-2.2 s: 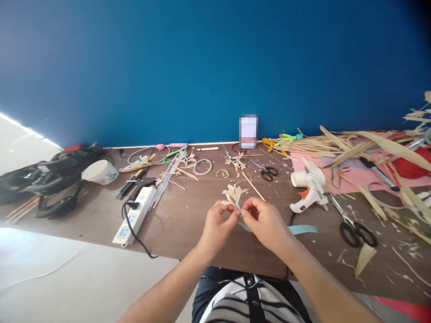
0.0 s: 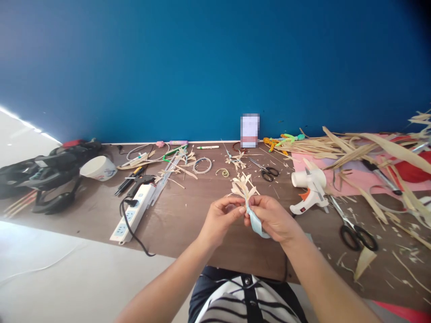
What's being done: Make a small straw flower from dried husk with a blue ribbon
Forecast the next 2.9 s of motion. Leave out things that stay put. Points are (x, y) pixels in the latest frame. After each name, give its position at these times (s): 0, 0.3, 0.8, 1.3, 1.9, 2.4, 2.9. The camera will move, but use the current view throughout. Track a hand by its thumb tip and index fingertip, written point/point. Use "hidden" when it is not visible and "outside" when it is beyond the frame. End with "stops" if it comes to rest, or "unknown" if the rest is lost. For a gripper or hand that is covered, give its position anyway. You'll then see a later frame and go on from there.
dried husk flower: (244, 190) (242, 191) (241, 193) (238, 191) (247, 195) (263, 211) (265, 213)
light blue ribbon: (257, 225) (258, 225) (262, 231) (245, 208) (309, 239) (256, 220) (258, 226)
left hand: (246, 209)/(247, 203) (246, 210)/(247, 205) (247, 213)/(247, 209) (244, 206)/(242, 206) (242, 210)/(244, 211) (250, 222)/(255, 225) (255, 226)/(258, 229)
right hand: (246, 208)/(249, 209) (244, 208)/(248, 210) (244, 211)/(251, 213) (247, 208)/(248, 210) (248, 216)/(249, 222) (260, 217)/(261, 216) (261, 218)/(260, 217)

